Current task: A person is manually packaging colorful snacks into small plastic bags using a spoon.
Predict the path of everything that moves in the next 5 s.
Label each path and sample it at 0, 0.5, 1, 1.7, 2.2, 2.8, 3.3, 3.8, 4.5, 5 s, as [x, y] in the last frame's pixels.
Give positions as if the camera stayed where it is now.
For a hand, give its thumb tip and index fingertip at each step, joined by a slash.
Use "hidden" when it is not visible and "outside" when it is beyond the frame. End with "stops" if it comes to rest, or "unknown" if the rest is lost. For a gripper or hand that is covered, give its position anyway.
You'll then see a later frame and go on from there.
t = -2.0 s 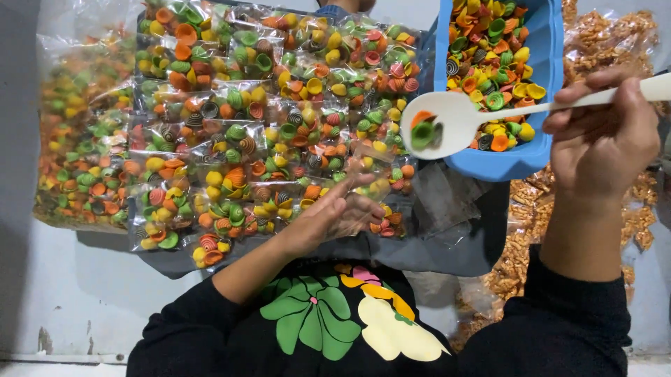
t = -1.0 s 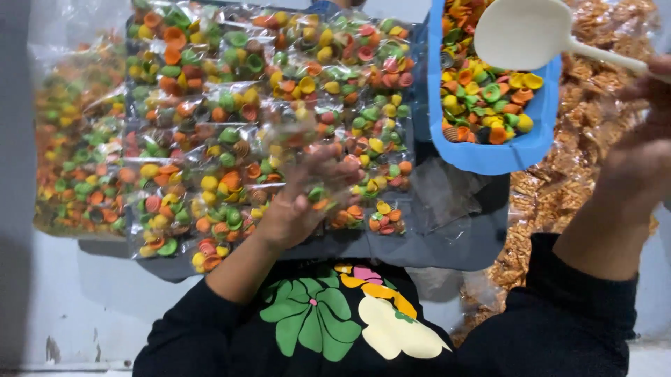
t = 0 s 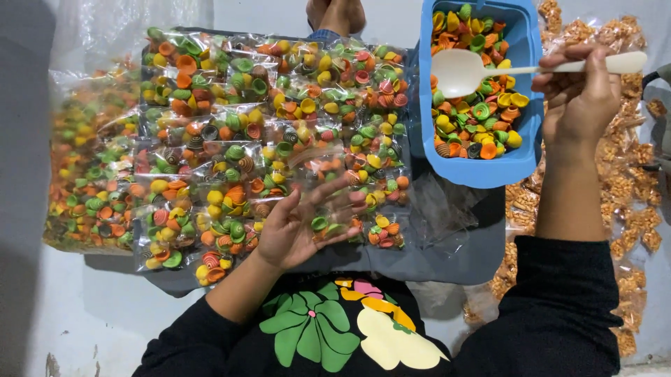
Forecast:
white plastic spoon: [495, 72] [499, 94] [509, 81] [508, 84] [492, 111] [401, 164] [468, 130] [480, 105] [503, 57] [495, 64]
small clear plastic snack bag: [323, 201] [329, 203] [334, 204] [334, 206] [340, 214] [344, 224] [304, 194] [313, 186] [326, 199] [331, 197]
left hand: [300, 188]/[348, 179] [295, 183]/[354, 184] [310, 184]/[358, 186] [310, 186]/[359, 191] [318, 193]/[365, 199] [328, 202]/[369, 207] [318, 236]/[332, 174] [329, 226]/[339, 176] [329, 232]/[346, 185] [340, 232]/[351, 179]
right hand: [602, 50]/[574, 53] [608, 65]/[583, 65] [614, 67]/[588, 64] [615, 76]/[592, 73] [612, 94]/[585, 91] [538, 144]/[502, 141] [586, 147]/[557, 136] unknown

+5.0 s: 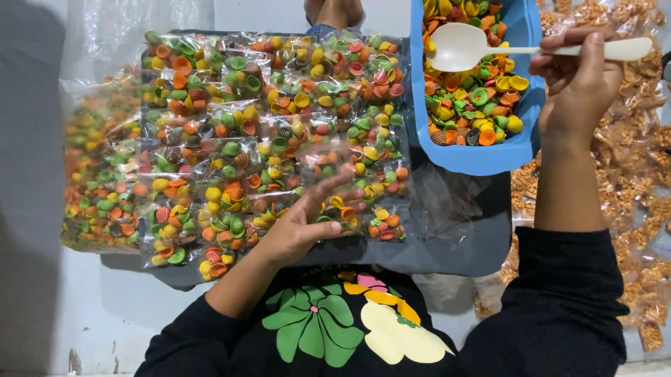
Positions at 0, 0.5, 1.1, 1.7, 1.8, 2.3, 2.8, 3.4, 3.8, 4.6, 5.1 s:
white plastic spoon: [498, 50] [505, 65] [453, 115] [494, 98] [496, 99] [454, 106] stops
small clear plastic snack bag: [331, 194] [333, 194] [339, 198] [335, 206] [328, 204] [324, 204] [340, 228] [344, 244] [344, 237] stops
left hand: [341, 229]/[351, 175] [341, 233]/[354, 180] [345, 237]/[356, 186] [343, 234]/[353, 191] [336, 226]/[352, 189] [330, 220]/[346, 188] [344, 245]/[350, 192] [351, 259]/[354, 226] [342, 239]/[344, 223] [328, 227]/[331, 218] [343, 250]/[341, 212]
right hand: [596, 37]/[572, 36] [614, 56]/[588, 55] [596, 97]/[567, 94] [596, 131]/[569, 115] [556, 125]/[556, 124] [449, 214]/[470, 146] [354, 259]/[358, 215] [359, 244]/[360, 240] [356, 235]/[357, 214] [369, 223]/[367, 221] [373, 221]/[368, 229]

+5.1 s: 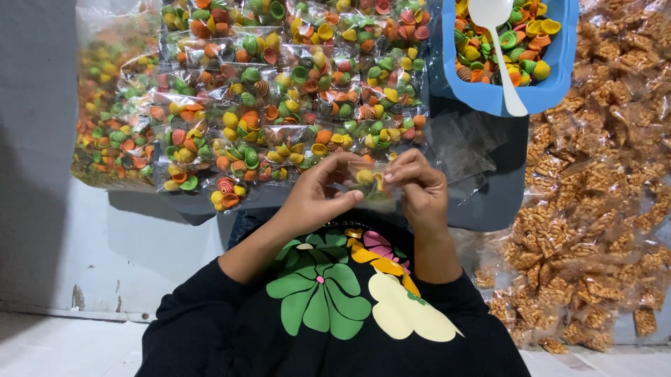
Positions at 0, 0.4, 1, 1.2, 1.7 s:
small clear plastic snack bag: [371, 181] [359, 155] [347, 186] [334, 183] [309, 153]
left hand: [364, 194]/[365, 157] [347, 168]/[350, 137] [342, 199]/[317, 139] [326, 193]/[305, 138] [285, 177]/[243, 128]
right hand: [393, 174]/[389, 179] [370, 186]/[381, 161] [356, 197]/[365, 169] [340, 197]/[352, 155] [314, 106]/[316, 76]

